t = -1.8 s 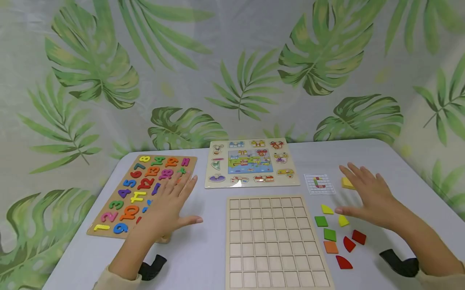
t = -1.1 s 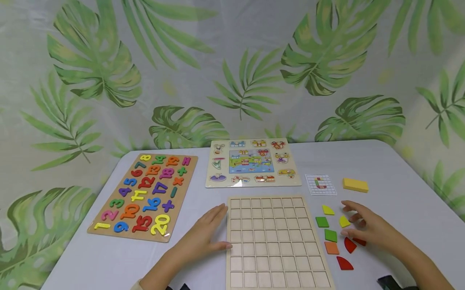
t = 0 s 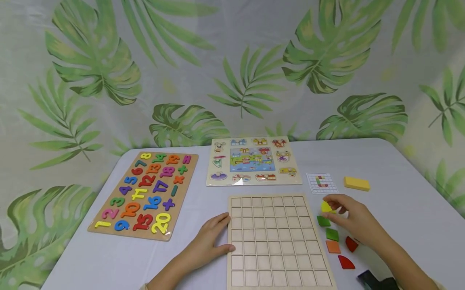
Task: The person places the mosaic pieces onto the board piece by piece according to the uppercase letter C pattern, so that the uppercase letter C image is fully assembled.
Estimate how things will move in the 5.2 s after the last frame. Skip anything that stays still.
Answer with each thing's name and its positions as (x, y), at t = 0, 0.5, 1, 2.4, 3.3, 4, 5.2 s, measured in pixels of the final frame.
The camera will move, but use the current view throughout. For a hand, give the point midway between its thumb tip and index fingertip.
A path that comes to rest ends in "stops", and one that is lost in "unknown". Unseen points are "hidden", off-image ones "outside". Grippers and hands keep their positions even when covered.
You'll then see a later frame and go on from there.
yellow quarter-circle tile: (325, 207) (273, 200) (261, 210) stops
red square tile: (362, 238) (362, 238) (362, 238) (362, 238) hidden (362, 235) (310, 203)
right hand: (323, 206) (273, 200) (261, 210) (262, 208) (336, 214) (360, 232) (311, 204)

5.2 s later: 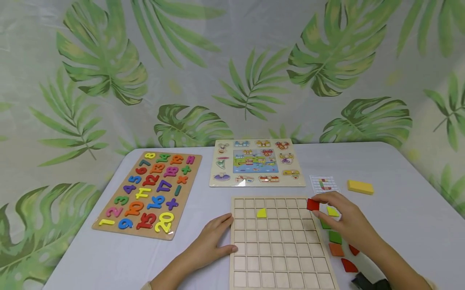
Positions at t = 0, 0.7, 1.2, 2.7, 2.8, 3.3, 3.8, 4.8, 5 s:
red square tile: (313, 205) (276, 213) (273, 213) stops
yellow quarter-circle tile: (332, 212) (332, 212) (332, 212) (332, 212) (332, 212) (332, 212) (329, 206) (284, 213) (283, 213)
right hand: (315, 206) (276, 212) (275, 210) (328, 209) (329, 210) (330, 212) (326, 206) (282, 212) (283, 211)

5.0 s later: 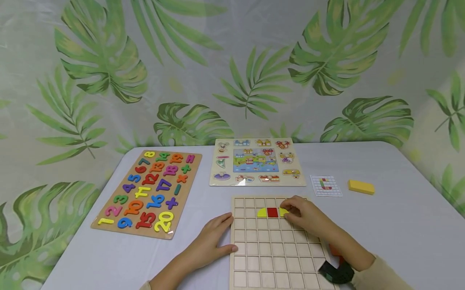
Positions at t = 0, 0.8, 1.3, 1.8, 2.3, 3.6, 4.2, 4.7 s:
green square tile: (336, 237) (336, 237) (336, 237) (335, 233) (335, 228) (267, 223) (263, 223) (262, 223)
right hand: (283, 211) (305, 204) (330, 228) (334, 232) (333, 228) (267, 222) (266, 221) (273, 217)

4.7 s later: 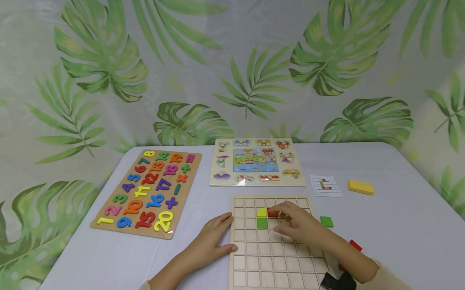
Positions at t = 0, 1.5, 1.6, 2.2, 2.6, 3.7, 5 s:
green square tile: (326, 222) (320, 216) (316, 212) (269, 218) (267, 233) (263, 234) (263, 234)
right hand: (273, 217) (320, 216) (315, 213) (272, 219) (268, 233) (275, 223) (349, 245)

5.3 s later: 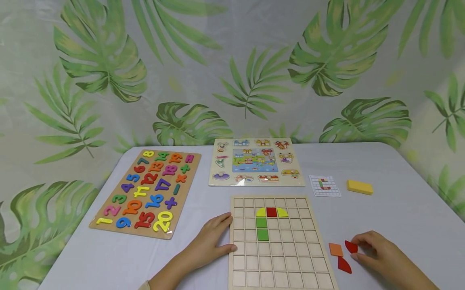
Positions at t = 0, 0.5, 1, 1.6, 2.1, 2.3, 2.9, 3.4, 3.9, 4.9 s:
red quarter-circle tile: (352, 246) (335, 234) (285, 241) (266, 248) stops
orange square tile: (336, 250) (336, 250) (336, 250) (336, 250) (336, 250) (336, 250) (336, 250) (335, 248) (334, 243) (280, 245)
right hand: (352, 248) (335, 236) (288, 241) (266, 248) (266, 248) (268, 244) (315, 238) (332, 245) (332, 243) (280, 244)

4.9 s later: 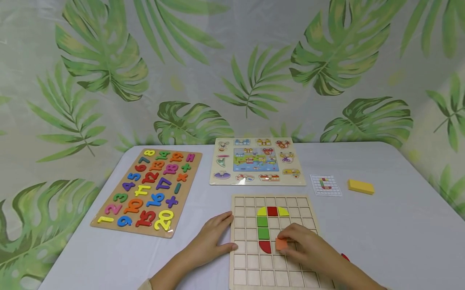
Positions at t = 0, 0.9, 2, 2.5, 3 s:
right hand: (281, 244) (282, 242) (343, 262) (345, 259) unknown

